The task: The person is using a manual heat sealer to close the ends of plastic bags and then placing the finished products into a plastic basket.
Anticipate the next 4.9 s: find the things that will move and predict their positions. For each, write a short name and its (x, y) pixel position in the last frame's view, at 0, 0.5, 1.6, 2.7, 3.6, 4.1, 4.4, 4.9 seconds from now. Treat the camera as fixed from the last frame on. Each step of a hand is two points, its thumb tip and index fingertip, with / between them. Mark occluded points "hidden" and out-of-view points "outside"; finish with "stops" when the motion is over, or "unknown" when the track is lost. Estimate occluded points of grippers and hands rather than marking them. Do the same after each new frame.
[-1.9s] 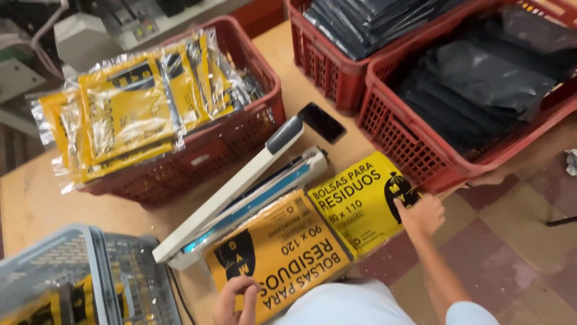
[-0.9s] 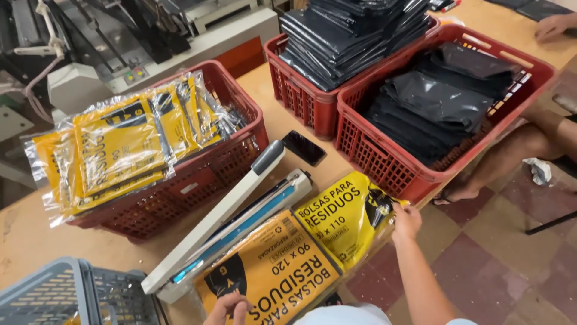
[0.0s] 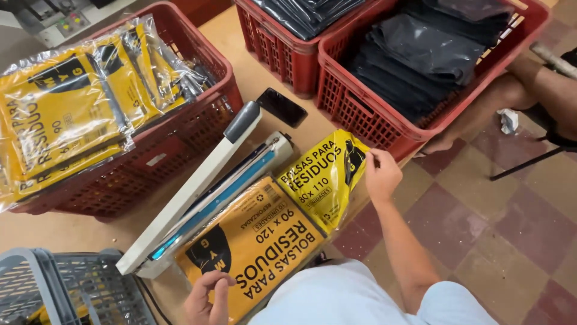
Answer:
yellow 80x110 packaging bag: (325, 179) (330, 177) (343, 162) (267, 230) (277, 219) stops
left hand: (224, 277)/(229, 277) (229, 268)/(233, 268) (197, 318)/(204, 318) (215, 268)/(191, 268) outside outside outside outside
right hand: (369, 152)/(370, 152) (376, 166)/(386, 166) (362, 152)/(368, 151) (250, 257)/(245, 225) (259, 276)/(257, 266) (261, 275)/(260, 268) (262, 270)/(260, 264) (232, 284)/(229, 280)

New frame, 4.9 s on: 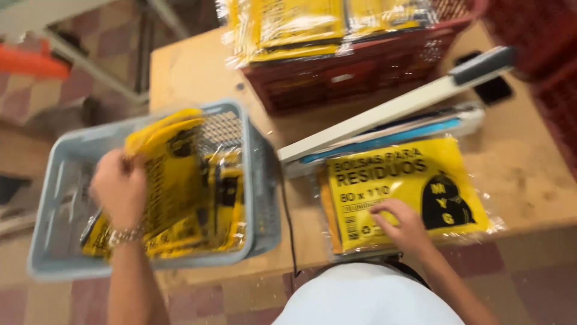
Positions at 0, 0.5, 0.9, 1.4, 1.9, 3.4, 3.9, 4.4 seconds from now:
yellow 60x90 bag pack: (171, 176) (341, 210) (412, 207) (402, 204) (393, 197) (393, 201) (389, 196) (384, 192)
white manual heat sealer: (386, 117) (386, 117) (386, 117) (386, 117) (386, 117) (371, 136) (393, 129) (384, 132)
left hand: (137, 159)/(132, 165) (297, 199)/(283, 206) (352, 175)/(347, 175) (351, 176)/(343, 177) (334, 168)/(332, 179) (355, 183)/(349, 173) unknown
right hand: (373, 217)/(369, 212) (395, 200)/(398, 174) (433, 179)/(444, 167) (436, 152)/(436, 150) (418, 135)/(422, 139) (385, 116)/(398, 122) (389, 114)/(396, 116) (383, 118)/(392, 119)

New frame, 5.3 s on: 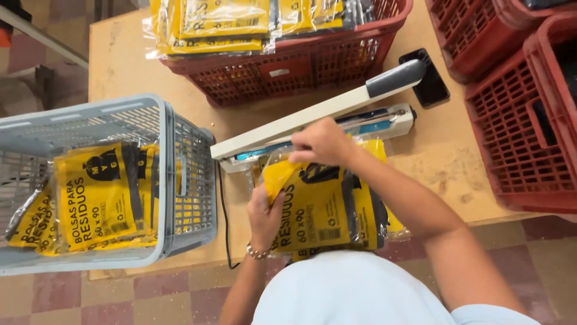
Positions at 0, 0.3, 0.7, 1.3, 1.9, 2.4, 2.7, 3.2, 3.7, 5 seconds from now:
yellow 60x90 bag pack: (308, 203) (313, 204) (283, 39) (265, 25) (265, 32) stops
yellow 60x90 bag pack: (362, 215) (362, 215) (362, 215) (349, 194) (327, 201) (320, 199) (316, 194) (316, 194) (315, 193) (306, 190)
white manual heat sealer: (314, 122) (314, 122) (314, 122) (314, 122) (314, 122) (314, 122) (314, 122) (307, 130) (306, 133) (292, 130)
left hand: (281, 189)/(274, 188) (289, 197)/(285, 204) (234, 15)/(234, 24) (244, 6)/outside (277, 176)/(269, 177) (267, 167)/(264, 167) (261, 159)/(263, 161) (262, 157)/(263, 162) (265, 162)/(263, 168) (284, 184)/(262, 175)
right hand: (287, 162)/(303, 151) (293, 186)/(327, 177) (422, 165)/(428, 154) (367, 164)/(375, 155) (354, 149)/(357, 144) (357, 139)/(363, 134) (354, 134)/(361, 129) (296, 108)/(317, 104) (301, 116)/(321, 118) (305, 107)/(317, 112)

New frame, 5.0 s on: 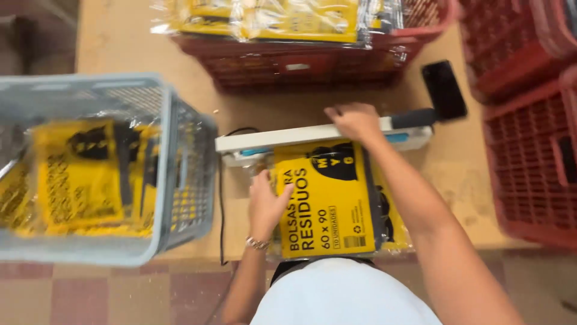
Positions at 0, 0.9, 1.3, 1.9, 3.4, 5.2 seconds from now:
yellow 60x90 bag pack: (325, 199) (330, 204) (265, 73) outside (272, 9) hidden
white manual heat sealer: (325, 137) (398, 192) (398, 192) (398, 192) (398, 192) hidden
left hand: (296, 185)/(272, 172) (294, 186)/(294, 184) (212, 250)/(172, 246) (116, 302)/(99, 298) (231, 292)/(213, 272) outside
right hand: (328, 107)/(338, 113) (354, 205)/(363, 186) (325, 96)/(332, 86) outside (378, 307)/(379, 300) unknown

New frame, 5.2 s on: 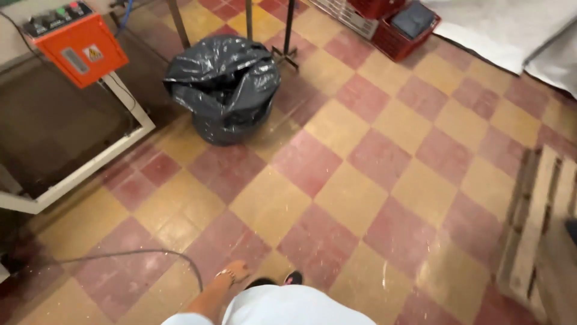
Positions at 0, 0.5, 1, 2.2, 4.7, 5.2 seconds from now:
empty red plastic crate: hidden outside outside outside (289, 111) (288, 183)
left hand: (251, 267)/(248, 266) (281, 168)/(280, 173) outside outside unknown

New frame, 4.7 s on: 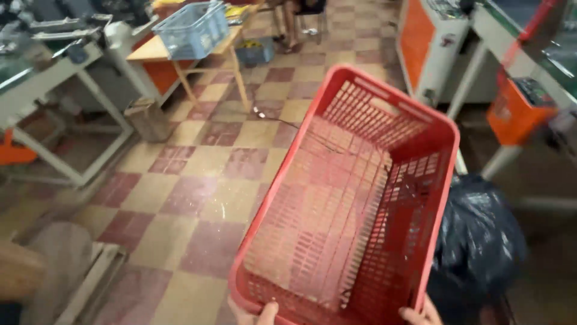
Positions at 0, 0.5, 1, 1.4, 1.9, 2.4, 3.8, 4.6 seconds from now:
empty red plastic crate: (347, 203) (306, 138) (324, 69) (309, 39) outside outside (149, 18) outside
right hand: (398, 307)/(402, 278) (347, 182)/(348, 174) (342, 61)/(338, 67) (335, 47)/(332, 51) outside outside (158, 10)/(162, 16) outside

